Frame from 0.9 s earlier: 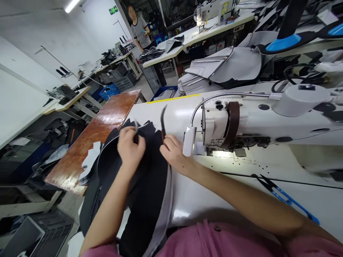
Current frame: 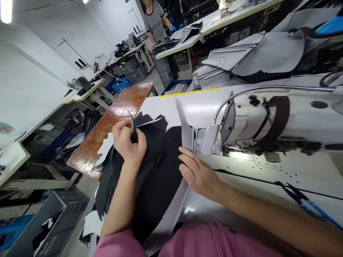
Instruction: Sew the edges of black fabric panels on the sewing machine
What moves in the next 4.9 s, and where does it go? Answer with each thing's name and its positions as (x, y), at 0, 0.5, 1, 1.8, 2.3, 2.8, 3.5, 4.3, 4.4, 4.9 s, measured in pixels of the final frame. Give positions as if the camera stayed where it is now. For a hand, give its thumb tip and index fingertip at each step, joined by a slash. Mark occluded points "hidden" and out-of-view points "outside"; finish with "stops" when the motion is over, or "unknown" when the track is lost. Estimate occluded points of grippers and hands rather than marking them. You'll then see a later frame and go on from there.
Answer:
black fabric panel with orange piping: (163, 184) (179, 196) (182, 199) (194, 206) (195, 208) (197, 209) (196, 206) (198, 200) (196, 200) (196, 194)
long black fabric panel with grey backing: (129, 153) (159, 150) (165, 147) (177, 160) (178, 159) (178, 160) (183, 155) (193, 158) (193, 158) (201, 147)
left hand: (138, 131)/(136, 132) (194, 146)/(198, 143) (205, 149)/(210, 148) (219, 157)/(224, 150) (223, 157)/(226, 153) (221, 167)/(225, 160) (221, 164)/(225, 155) (223, 164)/(223, 160) stops
right hand: (183, 168)/(181, 170) (205, 159)/(203, 160) (212, 188)/(207, 181) (224, 191)/(212, 173) (226, 192)/(216, 174) (230, 196)/(217, 174) (234, 189)/(222, 177) (229, 186)/(222, 174) (228, 183)/(222, 172) (230, 187)/(223, 177)

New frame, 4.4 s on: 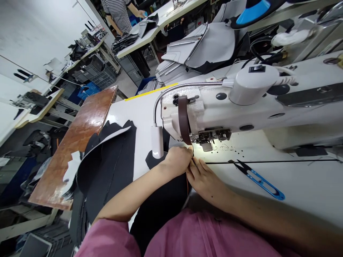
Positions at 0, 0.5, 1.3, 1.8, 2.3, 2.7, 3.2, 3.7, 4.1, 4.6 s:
black fabric panel with orange piping: (165, 200) (165, 194) (173, 146) (169, 136) (161, 116) (153, 115) (148, 118) (150, 119) (138, 127) (121, 131)
long black fabric panel with grey backing: (160, 160) (166, 146) (164, 129) (157, 118) (151, 116) (146, 125) (141, 129) (136, 130) (132, 135) (121, 137)
small grey-backed black fabric piece: (72, 168) (72, 168) (72, 168) (72, 168) (72, 168) (72, 168) (72, 168) (72, 168) (76, 165) (79, 164)
left hand: (186, 157)/(187, 154) (185, 159)/(188, 152) (183, 163)/(189, 151) (185, 153)/(188, 151) (182, 145)/(187, 148) (184, 142)/(184, 147) (182, 137)/(182, 142) (158, 141)/(160, 140) (78, 172)/(73, 171) (80, 176)/(80, 171)
right hand: (192, 174)/(187, 165) (194, 177)/(189, 169) (193, 181)/(187, 172) (185, 193)/(187, 169) (191, 193)/(180, 171) (179, 182)/(174, 158) (173, 170)/(172, 150) (175, 166)/(170, 153) (138, 134)/(138, 119) (130, 133)/(129, 132)

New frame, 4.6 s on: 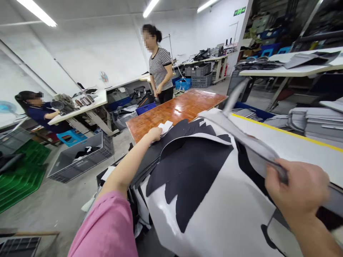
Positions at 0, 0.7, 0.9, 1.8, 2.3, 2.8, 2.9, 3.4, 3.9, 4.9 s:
black fabric panel with orange piping: (257, 150) (257, 201) (265, 214) (334, 195) (334, 196) (336, 198) (340, 202) (310, 234) (314, 238) (314, 217)
long black fabric panel with grey backing: (247, 153) (219, 190) (223, 202) (265, 191) (262, 191) (265, 196) (268, 199) (263, 209) (265, 211) (271, 195)
small grey-backed black fabric piece: (165, 128) (158, 123) (161, 110) (326, 252) outside outside outside outside outside outside
left hand: (160, 137)/(162, 133) (160, 121)/(154, 118) (167, 108)/(163, 107) (338, 248)/outside (337, 250)/outside outside outside outside outside outside
right hand: (270, 164)/(274, 162) outside outside/(274, 256) outside outside outside outside outside outside outside

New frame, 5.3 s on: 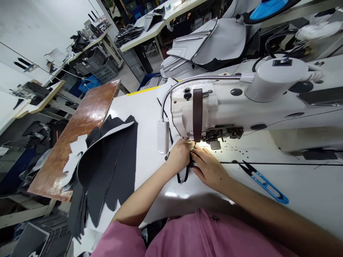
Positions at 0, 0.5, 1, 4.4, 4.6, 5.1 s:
black fabric panel with orange piping: (169, 128) (167, 117) (164, 116) hidden hidden hidden
black fabric panel with orange piping: hidden hidden hidden (144, 199) (143, 192) (141, 192)
left hand: (190, 147)/(194, 151) (185, 149)/(191, 144) (184, 147)/(188, 149) (24, 215)/(32, 208) (102, 155)/(103, 150) (111, 127)/(114, 119)
right hand: (193, 166)/(189, 154) (223, 144)/(220, 142) (194, 156)/(188, 156) (169, 179)/(157, 174) (174, 163)/(158, 160) (163, 158)/(157, 152)

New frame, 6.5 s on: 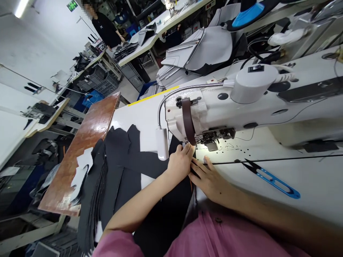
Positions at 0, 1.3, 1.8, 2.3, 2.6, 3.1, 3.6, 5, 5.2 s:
black fabric panel with orange piping: (169, 211) (170, 206) (170, 204) (169, 204) (167, 202) (172, 187) (178, 151) (160, 116) (155, 116)
long black fabric panel with grey backing: (151, 164) (154, 158) (156, 162) (163, 161) (162, 159) (168, 146) (166, 130) (151, 120) (147, 122)
left hand: (189, 157)/(193, 147) (191, 160)/(192, 153) (195, 159)/(193, 157) (193, 158)/(193, 156) (191, 158)/(192, 154) (192, 157)/(192, 155) (190, 159)/(194, 151) (189, 144)/(189, 149) (189, 144)/(188, 147)
right hand: (197, 178)/(187, 172) (201, 177)/(197, 177) (197, 180)/(192, 173) (197, 174)/(193, 168) (196, 177)/(192, 169) (198, 168)/(194, 165) (199, 178)/(197, 176) (194, 192)/(184, 163) (188, 188)/(180, 159)

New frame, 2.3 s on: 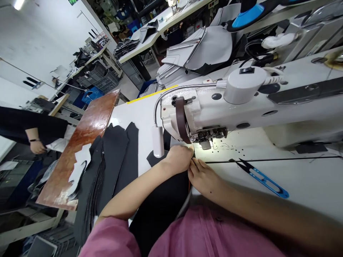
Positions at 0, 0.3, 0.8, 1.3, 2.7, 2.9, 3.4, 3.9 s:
black fabric panel with orange piping: (163, 200) (162, 198) (168, 184) (174, 149) (158, 115) (153, 115) (149, 117) (148, 119)
long black fabric panel with grey backing: (160, 158) (159, 157) (165, 144) (163, 128) (148, 118) (145, 120) (143, 127) (141, 129)
left hand: (189, 156)/(188, 154) (187, 157)/(188, 153) (188, 156)/(188, 154) (186, 158)/(190, 150) (186, 143)/(185, 147) (186, 142)/(185, 146) (185, 139)/(184, 143) (183, 137)/(183, 142)
right hand: (192, 173)/(188, 166) (191, 175)/(188, 167) (194, 166)/(190, 163) (193, 176)/(192, 174) (188, 189)/(180, 162) (183, 186)/(176, 157) (174, 176)/(172, 150) (174, 173)/(172, 150)

